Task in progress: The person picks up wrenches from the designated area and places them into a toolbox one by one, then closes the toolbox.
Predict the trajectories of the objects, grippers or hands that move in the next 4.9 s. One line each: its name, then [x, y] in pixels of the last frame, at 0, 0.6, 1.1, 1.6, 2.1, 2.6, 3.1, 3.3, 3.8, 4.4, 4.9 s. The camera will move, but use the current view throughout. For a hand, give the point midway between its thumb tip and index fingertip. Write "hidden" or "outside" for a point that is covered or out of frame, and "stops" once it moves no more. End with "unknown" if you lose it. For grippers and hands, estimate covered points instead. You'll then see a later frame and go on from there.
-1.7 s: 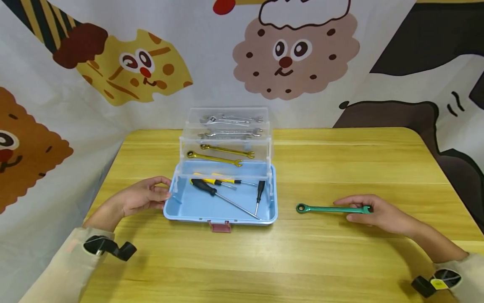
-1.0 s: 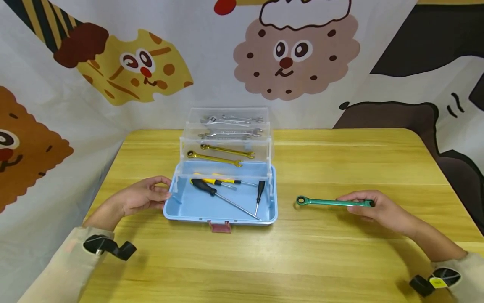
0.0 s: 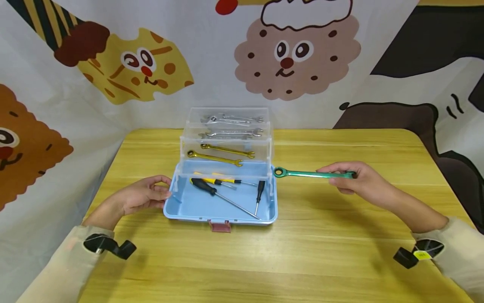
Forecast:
green combination wrench: [315, 174] [284, 164] [264, 159] [244, 158] [232, 162] [231, 157] [232, 164] [232, 165] [232, 169] [228, 172] [228, 172]
left hand: [173, 191] [173, 192] [173, 191] [173, 192] [173, 192] [173, 191] [173, 191] [173, 191] [173, 192] [158, 142] [180, 138]
right hand: [325, 177] [294, 167] [273, 160] [250, 160] [239, 161] [249, 153] [254, 166] [255, 168] [255, 168] [279, 122] [278, 133]

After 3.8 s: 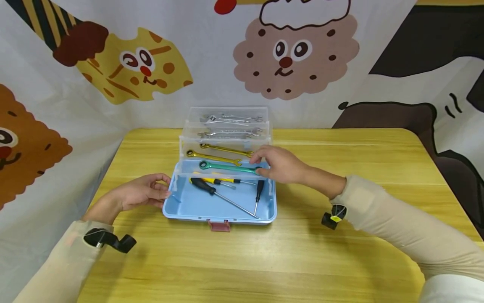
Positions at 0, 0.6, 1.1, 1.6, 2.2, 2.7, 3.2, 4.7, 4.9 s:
blue toolbox with clear lid: [222, 174] [222, 174] [222, 174] [221, 174] [222, 173] [221, 169] [217, 175] [215, 187] [217, 187]
left hand: [172, 191] [157, 142] [179, 137] [186, 145] [185, 142] [174, 126] [163, 131] [180, 183] [184, 186]
right hand: [254, 167] [278, 121] [278, 132] [270, 141] [270, 137] [278, 124] [273, 131] [257, 218] [243, 245]

